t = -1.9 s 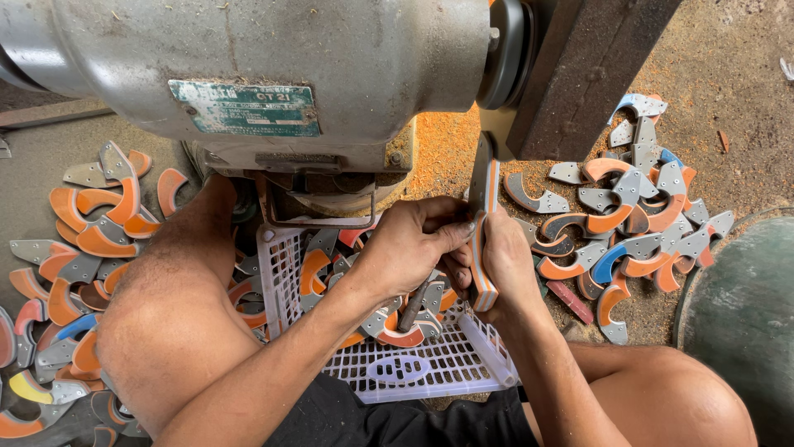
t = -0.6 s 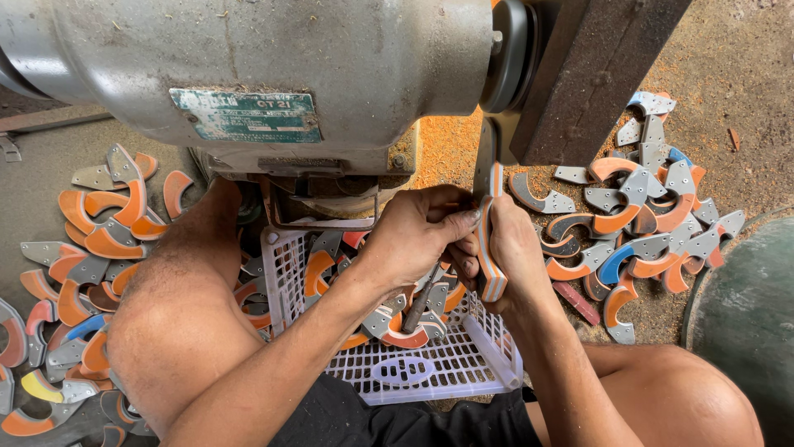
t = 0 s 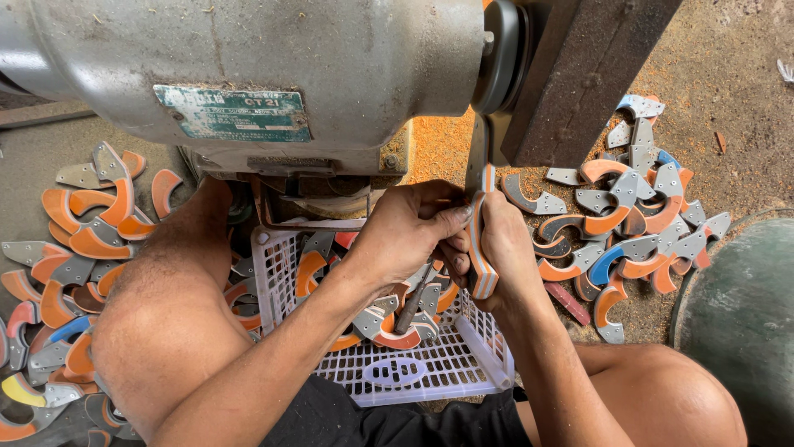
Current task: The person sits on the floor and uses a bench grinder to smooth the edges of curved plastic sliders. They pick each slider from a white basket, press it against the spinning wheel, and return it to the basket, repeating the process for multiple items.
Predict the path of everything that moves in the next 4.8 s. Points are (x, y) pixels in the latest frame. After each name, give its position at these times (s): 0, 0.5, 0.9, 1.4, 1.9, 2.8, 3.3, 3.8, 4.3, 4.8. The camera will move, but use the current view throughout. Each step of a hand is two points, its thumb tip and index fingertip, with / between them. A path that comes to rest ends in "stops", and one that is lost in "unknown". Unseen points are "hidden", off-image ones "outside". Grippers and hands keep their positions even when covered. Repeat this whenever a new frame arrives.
curved orange-striped slider with metal plate: (480, 209) (482, 204) (483, 204) (483, 202) (483, 202) (488, 200) (490, 197) (494, 195) (491, 190) (477, 240)
left hand: (466, 210)/(474, 206) (468, 204)/(476, 201) (470, 201)/(477, 204) (471, 198)/(475, 201) (471, 194)/(473, 197) (475, 189)/(479, 193) (475, 186)/(480, 185) (478, 178)/(483, 182) (472, 178)/(477, 185) (457, 217)/(465, 204)
right hand: (486, 191)/(471, 228) (487, 187)/(474, 226) (488, 183)/(476, 221) (493, 172)/(476, 214) (492, 169)/(476, 211) (492, 166)/(479, 204) (497, 148)/(473, 186) (493, 152)/(480, 187) (490, 150)/(479, 189) (464, 264)/(467, 253)

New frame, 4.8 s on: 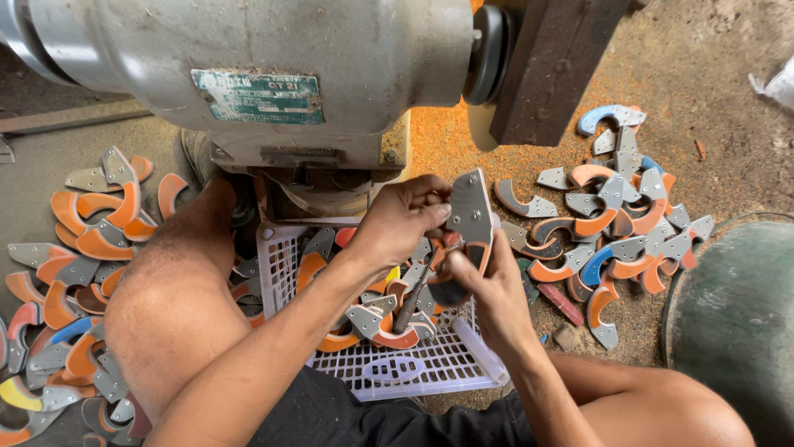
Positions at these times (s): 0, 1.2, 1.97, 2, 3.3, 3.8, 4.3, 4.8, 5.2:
curved orange-striped slider with metal plate: (469, 230) (475, 210) (476, 168) (475, 168) (420, 259) (13, 289) hidden hidden hidden
curved brown and orange slider with metal plate: (408, 307) (408, 307) (408, 307) (408, 307) (408, 307) (405, 307) (401, 307) (444, 255) (468, 236)
left hand: (450, 209)/(457, 198) (473, 249)/(464, 255) (474, 198)/(459, 225) (472, 197)/(461, 225) (424, 250)/(406, 213) (45, 299)/(15, 297) (161, 316)/(158, 289) (450, 240)/(443, 247) (429, 176)/(448, 210)
right hand: (457, 252)/(460, 242) (449, 246)/(449, 267) (449, 199)/(447, 220) (449, 197)/(447, 219) (395, 311)/(406, 275) (369, 320)/(363, 296) (389, 282)/(380, 281) (452, 284)/(451, 278) (446, 267)/(451, 291)

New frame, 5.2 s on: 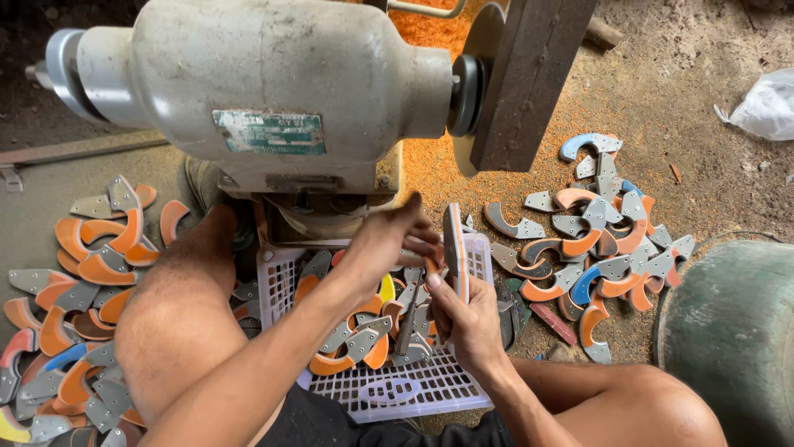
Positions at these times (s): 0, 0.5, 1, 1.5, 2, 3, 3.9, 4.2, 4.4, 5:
curved brown and orange slider with metal plate: (455, 253) (464, 236) (463, 231) (463, 232) (462, 227) (463, 217) (463, 209) (464, 206) (464, 204) (466, 198)
left hand: (417, 196)/(435, 227) (453, 255)/(463, 281) (451, 251)/(456, 281) (454, 251)/(456, 287) (453, 248)/(454, 285) (453, 239)/(464, 265) (453, 228)/(463, 262) (454, 225)/(461, 261) (453, 223)/(461, 258) (457, 214)/(461, 252)
right hand: (434, 280)/(438, 303) (444, 263)/(445, 291) (444, 261)/(444, 289) (442, 260)/(440, 285) (440, 257)/(443, 285) (442, 248)/(438, 272) (443, 238)/(444, 266) (443, 234)/(446, 263) (444, 231)/(446, 258) (446, 226)/(449, 251)

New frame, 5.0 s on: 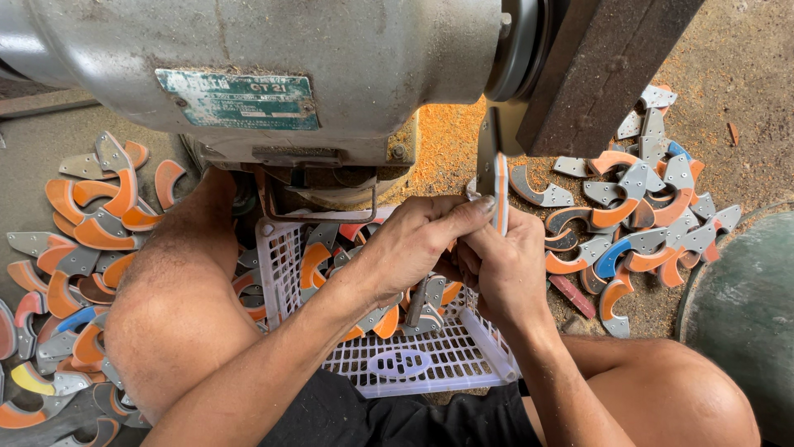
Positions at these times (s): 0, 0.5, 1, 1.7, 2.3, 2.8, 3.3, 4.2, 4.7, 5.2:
curved brown and orange slider with metal plate: (494, 179) (494, 174) (495, 171) (466, 234) (479, 254) (484, 242) (483, 235) (480, 223) stops
left hand: (482, 201)/(483, 243) (479, 192)/(481, 235) (481, 187)/(486, 226) (448, 197)/(452, 188) (474, 267)/(479, 235) (475, 246)/(484, 238) (473, 239)/(484, 226) (468, 227)/(481, 219) (468, 225)/(479, 219) (469, 219)/(478, 219)
right hand: (467, 211)/(469, 242) (467, 203)/(466, 231) (469, 199)/(469, 226) (455, 243)/(445, 253) (498, 234)/(459, 248) (498, 222)/(459, 245) (499, 216)/(464, 242) (494, 201)/(466, 242) (492, 198)/(468, 235) (490, 193)/(468, 229)

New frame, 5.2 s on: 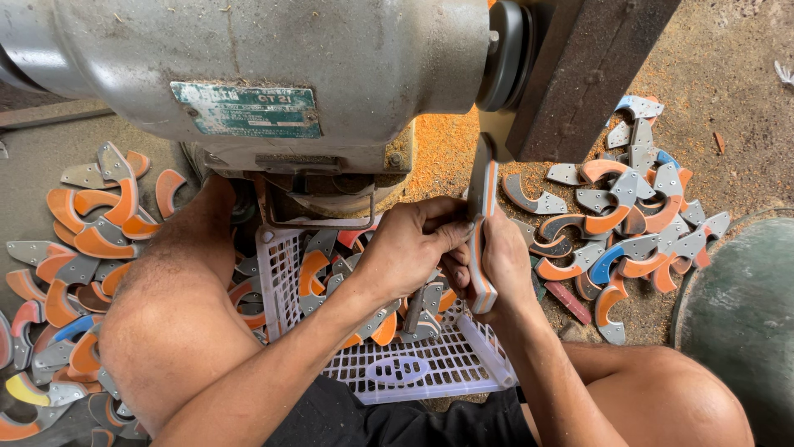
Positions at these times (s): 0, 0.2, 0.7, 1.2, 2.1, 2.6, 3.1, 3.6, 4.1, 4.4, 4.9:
curved brown and orange slider with metal plate: (481, 221) (484, 219) (486, 213) (490, 209) (491, 203) (493, 201) (494, 199) stops
left hand: (470, 222)/(479, 222) (472, 221)/(481, 215) (474, 218)/(481, 215) (475, 211)/(481, 208) (477, 203)/(480, 203) (478, 197)/(483, 201) (480, 189)/(484, 193) (480, 188)/(486, 193) (479, 184)/(486, 190) (477, 182)/(485, 185) (480, 176)/(488, 182)
right hand: (490, 197)/(469, 232) (493, 193)/(470, 233) (496, 190)/(474, 230) (501, 186)/(477, 225) (496, 186)/(483, 223) (498, 181)/(482, 211) (503, 171)/(481, 205) (506, 166)/(478, 203) (500, 168)/(479, 199) (495, 166)/(478, 197) (501, 155)/(481, 187)

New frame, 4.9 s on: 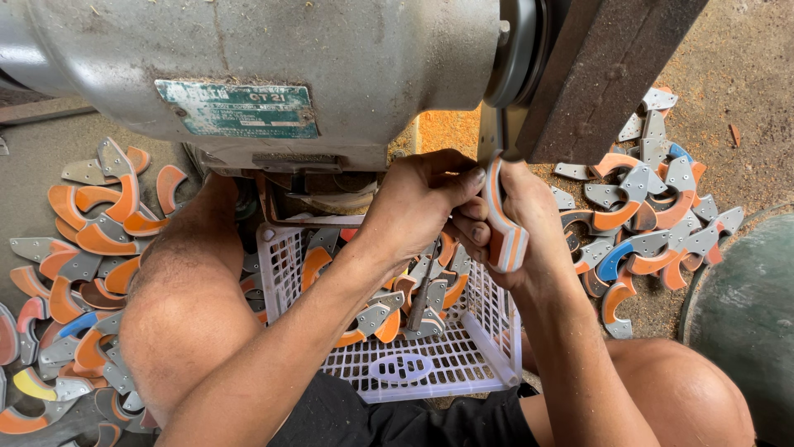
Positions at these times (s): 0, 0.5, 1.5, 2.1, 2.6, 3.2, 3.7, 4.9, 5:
curved brown and orange slider with metal plate: (495, 194) (499, 192) (458, 232) (489, 244) (490, 230) (495, 175) (492, 171) (128, 244) outside
left hand: (478, 175)/(486, 181) (483, 166)/(487, 178) (478, 241)/(445, 221) (487, 289)/(472, 261) (487, 268)/(478, 278) (491, 224)/(469, 244) (486, 205)/(474, 231) (163, 292)/(127, 243) outside
right hand: (500, 153)/(479, 186) (504, 141)/(482, 181) (455, 259)/(479, 245) (458, 278)/(455, 306) (458, 261)/(457, 290) (468, 219)/(469, 251) (464, 203)/(460, 232) (381, 296)/(391, 276) (376, 301)/(383, 279)

